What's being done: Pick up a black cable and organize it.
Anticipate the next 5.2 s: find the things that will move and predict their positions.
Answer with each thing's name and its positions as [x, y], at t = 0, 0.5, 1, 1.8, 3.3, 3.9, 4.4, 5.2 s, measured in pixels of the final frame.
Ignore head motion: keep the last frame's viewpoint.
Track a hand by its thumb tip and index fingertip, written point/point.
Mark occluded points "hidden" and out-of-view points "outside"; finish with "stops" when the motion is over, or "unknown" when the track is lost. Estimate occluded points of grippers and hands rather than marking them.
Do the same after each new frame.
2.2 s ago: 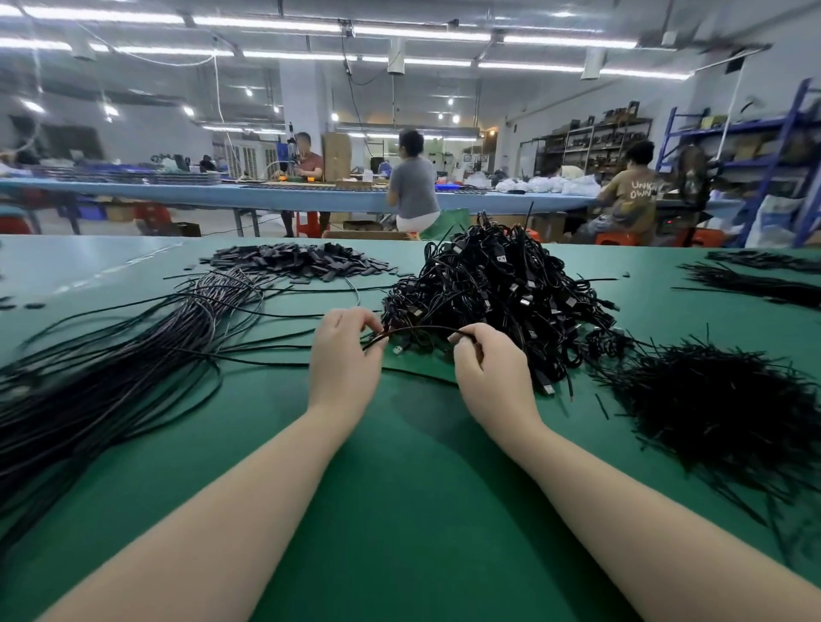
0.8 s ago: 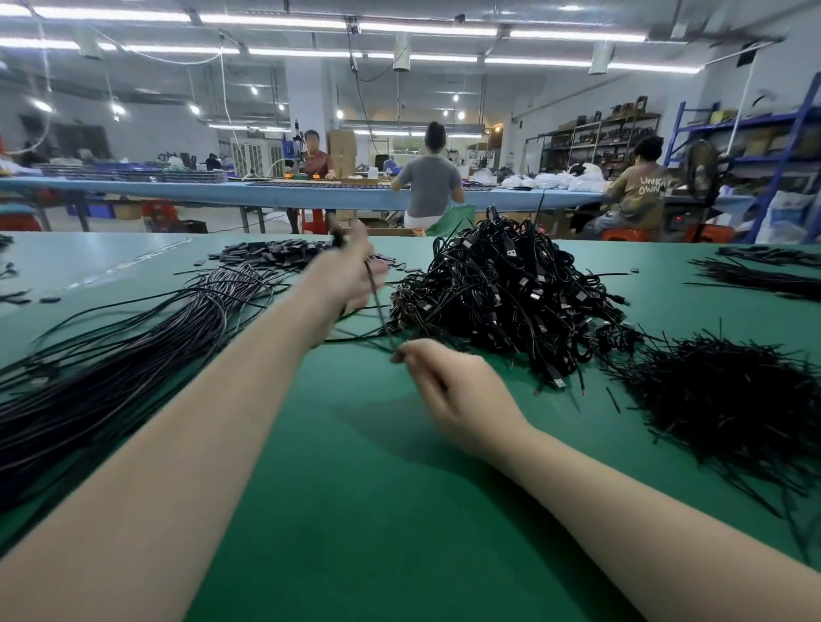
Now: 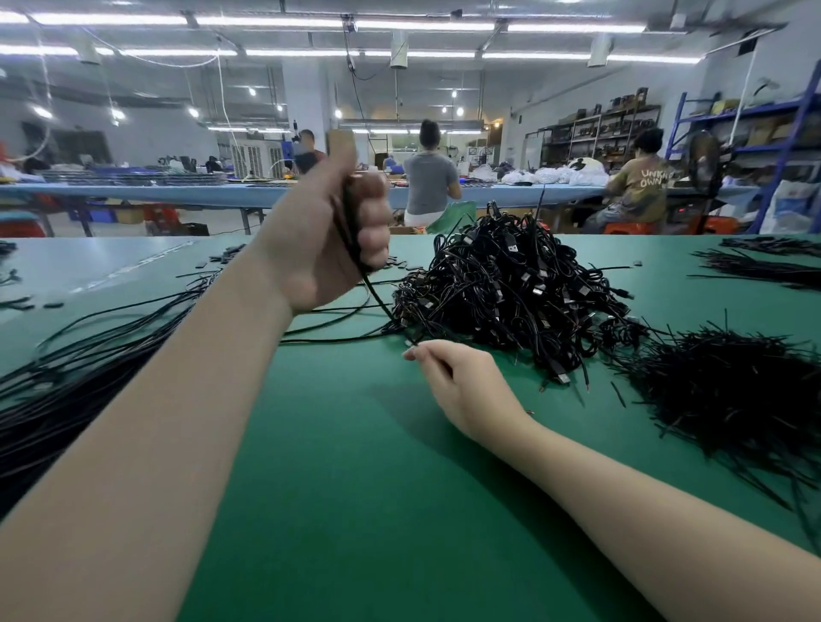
black USB cable: [359, 263] [408, 320] [416, 330] [413, 359] [447, 324] [439, 360] [424, 345] [408, 336]
left hand: [369, 148]/[389, 188] [405, 265]/[445, 285] [431, 280]/[437, 302] [446, 315]/[462, 345] [450, 301]/[472, 322] [421, 387]/[411, 376] [420, 354]/[399, 381] [409, 345]/[391, 375]
right hand: [420, 349]/[406, 357] [425, 341]/[417, 349] [451, 330]/[431, 328] [428, 344]/[416, 351] [450, 337]/[455, 349] [440, 360]/[450, 357] [604, 379]/[611, 361] [645, 394]/[634, 393]

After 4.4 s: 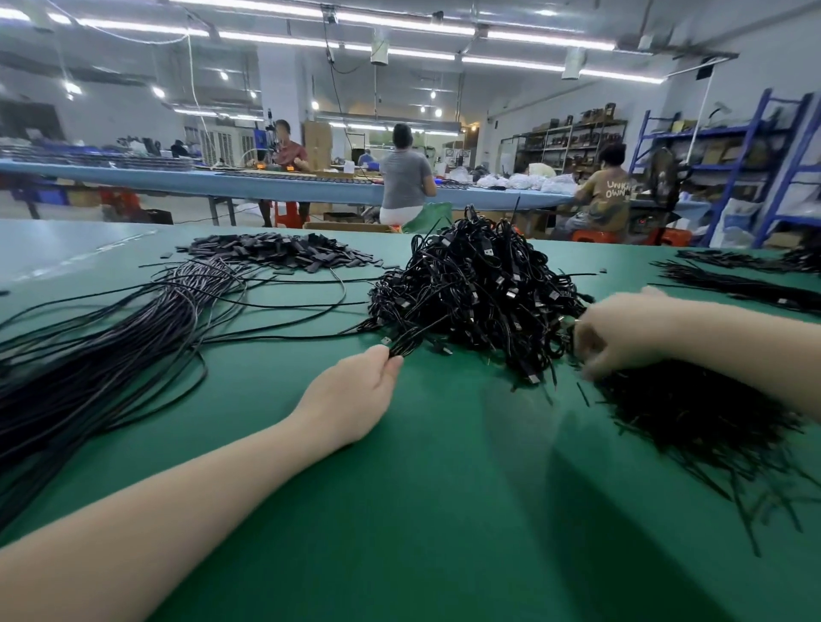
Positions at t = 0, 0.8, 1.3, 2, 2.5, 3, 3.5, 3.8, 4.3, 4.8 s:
black USB cable: [402, 344] [385, 335] [387, 337] [390, 339] [400, 355] [412, 372] [431, 349] [416, 364] [416, 369] [418, 336]
black twist tie: hidden hidden hidden [503, 325] [408, 345] [405, 363] [439, 368] [430, 371] [427, 367] [425, 355]
left hand: [397, 352]/[376, 379] [386, 343]/[367, 373] [388, 350]/[378, 374] [391, 351]/[385, 374] [407, 365]/[390, 372] [382, 395]/[374, 395] [431, 361]/[440, 376] [422, 357]/[413, 385] [421, 361]/[410, 389] [415, 341]/[420, 366]
right hand: [571, 379]/[577, 362] [607, 393]/[597, 393] [571, 361]/[566, 367] [504, 327]/[501, 323] [407, 354]/[403, 348] [401, 360]/[411, 365] [439, 345]/[435, 348] [429, 360]/[414, 343] [415, 365]/[412, 375] [423, 353]/[419, 367]

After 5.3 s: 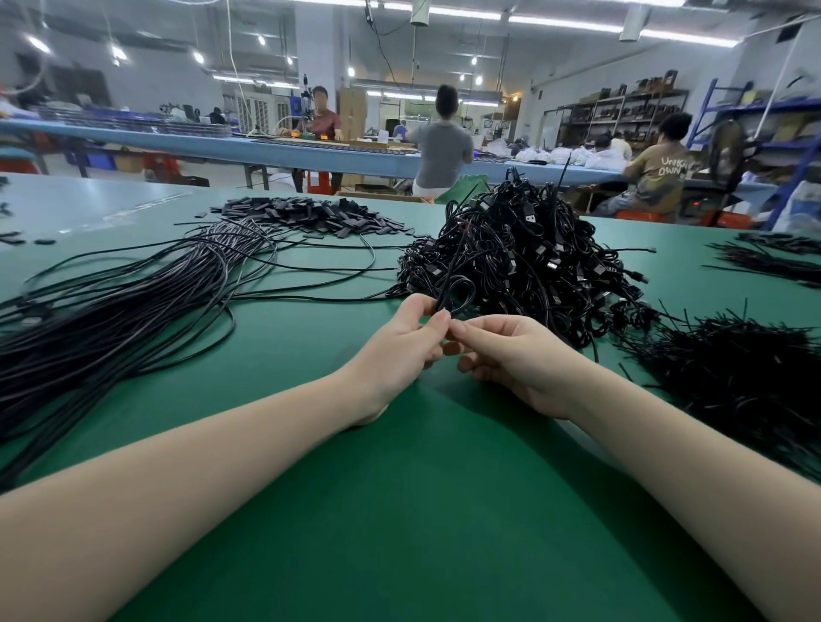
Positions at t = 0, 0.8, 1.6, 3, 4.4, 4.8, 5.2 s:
black USB cable: [453, 303] [453, 318] [447, 335] [449, 327] [441, 326] [508, 198] hidden
left hand: [442, 307]/[449, 317] [444, 333]/[487, 314] [449, 304]/[449, 348] [445, 330]/[441, 306] [441, 302]/[418, 267] [412, 308]/[406, 274] [418, 323]/[428, 303]
right hand: [449, 325]/[440, 337] [471, 328]/[476, 337] [469, 317]/[470, 324] [470, 319]/[460, 311] [469, 306]/[463, 314] [507, 172]/[502, 166] [461, 253]/[450, 229]

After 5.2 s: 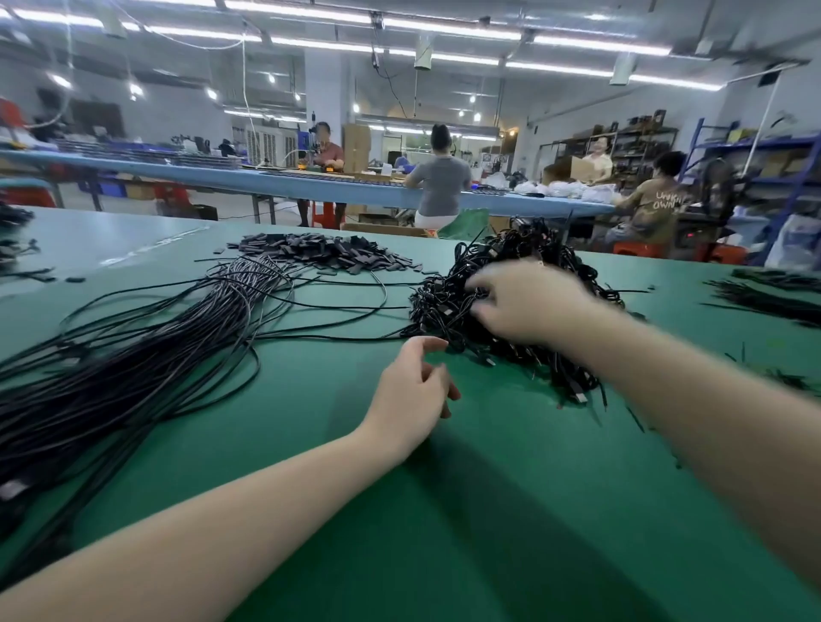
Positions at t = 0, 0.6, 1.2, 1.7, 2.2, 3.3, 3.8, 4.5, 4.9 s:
black USB cable: hidden hidden [84, 350] [354, 198] [506, 350] [419, 331] [400, 304] [402, 288] [439, 341]
left hand: [438, 364]/[447, 345] [150, 341]/[133, 343] [56, 366]/[16, 365] [363, 126]/[350, 132] [460, 366]/[456, 366] [424, 224]/[428, 250] [388, 197]/[440, 198] [409, 205]/[423, 215] [455, 300]/[481, 324]
right hand: [476, 299]/[465, 276] [438, 392]/[431, 385] [439, 392]/[431, 386] [446, 372]/[454, 332] [585, 356]/[572, 342] [450, 356]/[449, 384] [428, 376]/[413, 385] [447, 357]/[450, 394] [469, 334]/[457, 351]

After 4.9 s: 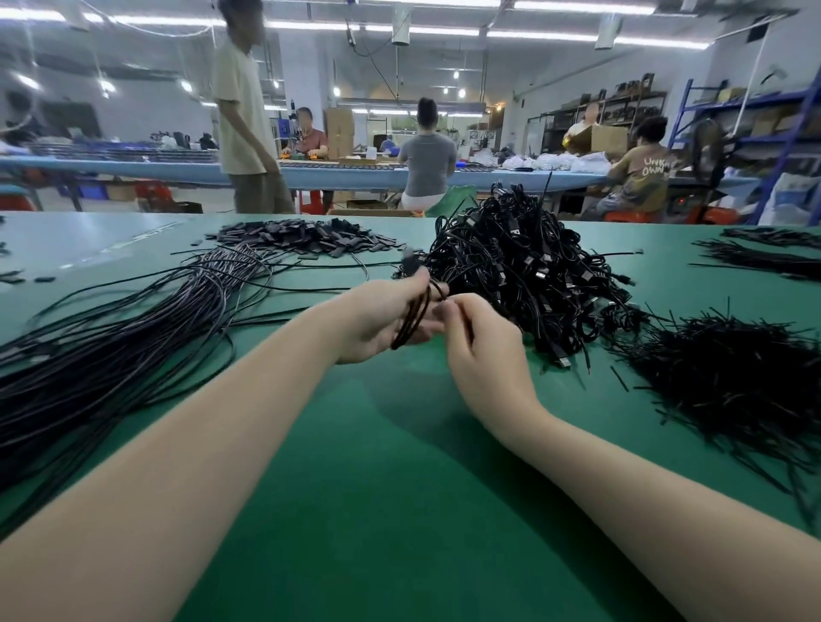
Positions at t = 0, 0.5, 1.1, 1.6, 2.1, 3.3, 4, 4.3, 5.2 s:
black USB cable: [414, 314] [411, 323] [406, 338] [431, 325] [443, 332] [419, 310] [412, 306] [443, 307] [457, 327]
black twist tie: hidden hidden hidden hidden hidden hidden hidden [499, 301] [463, 343]
left hand: [428, 271]/[458, 295] [422, 261]/[422, 271] [408, 299]/[428, 316] [433, 302]/[453, 323] [418, 341]/[431, 313] [414, 322]/[394, 347] [409, 315]/[393, 344] [444, 318]/[425, 348] [461, 335]/[436, 356]
right hand: [443, 304]/[433, 322] [434, 319]/[416, 329] [418, 329]/[412, 341] [431, 339]/[436, 313] [443, 340]/[455, 351] [679, 324]/[688, 313] [682, 279]/[683, 295] [502, 293]/[517, 296] [449, 311]/[455, 311]

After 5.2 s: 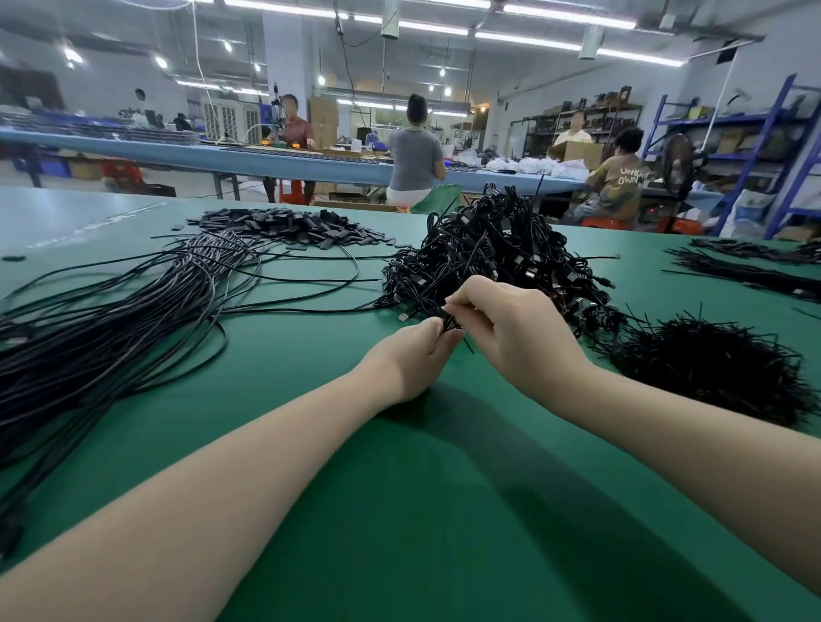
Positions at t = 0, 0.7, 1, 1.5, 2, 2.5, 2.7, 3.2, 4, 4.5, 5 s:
black USB cable: [452, 322] [475, 327] [466, 336] [513, 357] [445, 299] [446, 303] [447, 306] [453, 312] [446, 308] [450, 310] [440, 322]
black twist tie: [462, 336] [473, 317] [468, 360] [500, 348] [448, 318] [447, 322] [448, 323] [449, 328] [447, 317] [446, 324] [446, 327]
left hand: [455, 329]/[431, 349] [474, 342]/[446, 352] [469, 339]/[451, 332] [491, 363]/[465, 360] [440, 300]/[442, 332] [441, 303]/[438, 333] [442, 301]/[444, 338] [445, 318]/[456, 325] [431, 305]/[450, 311] [440, 310]/[452, 319] [440, 313]/[431, 309]
right hand: [450, 305]/[454, 305] [468, 295]/[491, 295] [483, 320]/[485, 322] [496, 338]/[511, 345] [447, 308]/[447, 319] [445, 325]/[447, 328] [450, 323]/[455, 328] [452, 331]/[455, 337] [451, 311]/[447, 328] [443, 331]/[445, 338] [451, 325]/[451, 337]

